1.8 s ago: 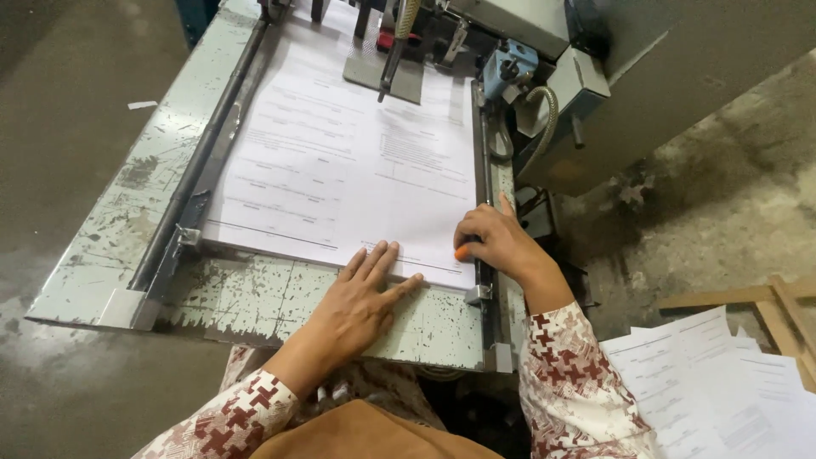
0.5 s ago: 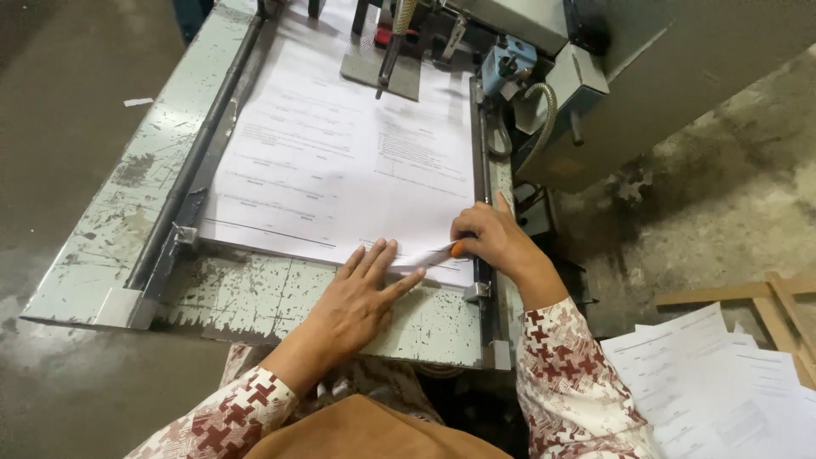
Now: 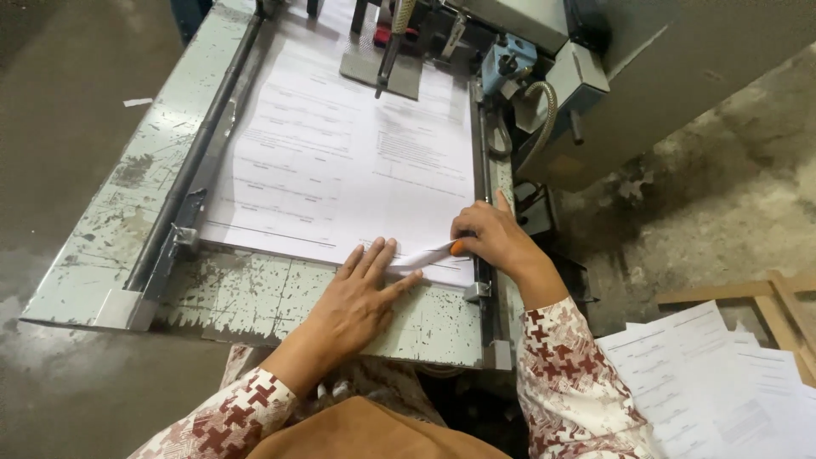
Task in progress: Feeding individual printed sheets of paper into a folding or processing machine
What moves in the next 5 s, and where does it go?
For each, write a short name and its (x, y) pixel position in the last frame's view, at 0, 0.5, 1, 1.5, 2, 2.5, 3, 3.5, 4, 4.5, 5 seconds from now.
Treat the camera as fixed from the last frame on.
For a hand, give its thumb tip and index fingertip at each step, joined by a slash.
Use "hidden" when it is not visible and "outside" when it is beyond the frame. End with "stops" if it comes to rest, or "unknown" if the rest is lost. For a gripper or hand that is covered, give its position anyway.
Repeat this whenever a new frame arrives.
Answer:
printed paper sheet: (349, 156) (349, 154) (349, 154) (351, 149) (353, 133) (359, 113) (366, 73) hidden hidden hidden hidden
printed paper sheet: hidden hidden hidden hidden hidden hidden (343, 186) (347, 162) stops
right hand: (450, 248)/(453, 241) (453, 250)/(457, 239) (451, 250)/(455, 240) (452, 258)/(456, 242) (450, 267)/(456, 242) (455, 275)/(455, 241) (454, 276)/(455, 245) (450, 272)/(453, 246) (446, 269)/(453, 244) (451, 257)/(456, 244) (451, 252)/(456, 243)

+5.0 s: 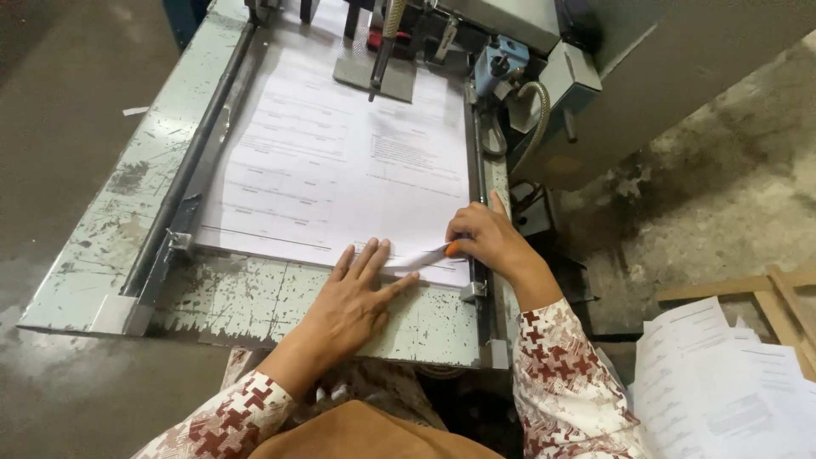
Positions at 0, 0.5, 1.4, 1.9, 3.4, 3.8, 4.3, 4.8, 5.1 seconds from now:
right hand: (445, 253)/(450, 244) (444, 250)/(452, 242) (447, 250)/(454, 243) (449, 250)/(452, 241) (445, 260)/(452, 243) (446, 254)/(452, 242) (443, 265)/(453, 242) (448, 276)/(451, 248) (450, 250)/(451, 243)

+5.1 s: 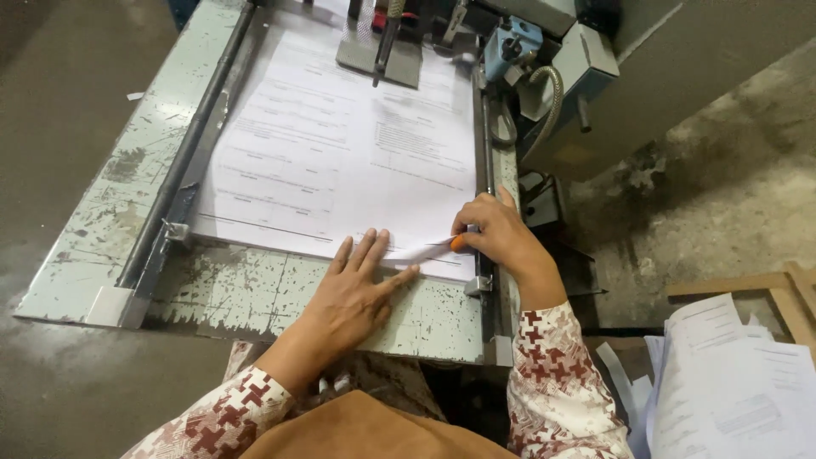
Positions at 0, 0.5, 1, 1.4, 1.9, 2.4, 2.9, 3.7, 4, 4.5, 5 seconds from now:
printed paper sheet: hidden hidden hidden hidden hidden hidden hidden (363, 142) (363, 140) (370, 104) hidden
left hand: (388, 297)/(416, 268) (389, 296)/(418, 264) (387, 295)/(413, 261) (388, 292)/(410, 261) (384, 294)/(408, 259) (390, 295)/(389, 243) (390, 289)/(393, 247) (394, 294)/(398, 245) (388, 296)/(417, 262) (393, 294)/(401, 253) (392, 294)/(412, 262)
right hand: (455, 243)/(456, 236) (452, 246)/(454, 241) (454, 253)/(456, 245) (450, 276)/(454, 236) (443, 270)/(451, 234) (413, 256)/(411, 238) (416, 237)/(424, 242) (469, 277)/(474, 245) (463, 246)/(473, 240) (467, 273)/(469, 246) (462, 248)/(471, 241)

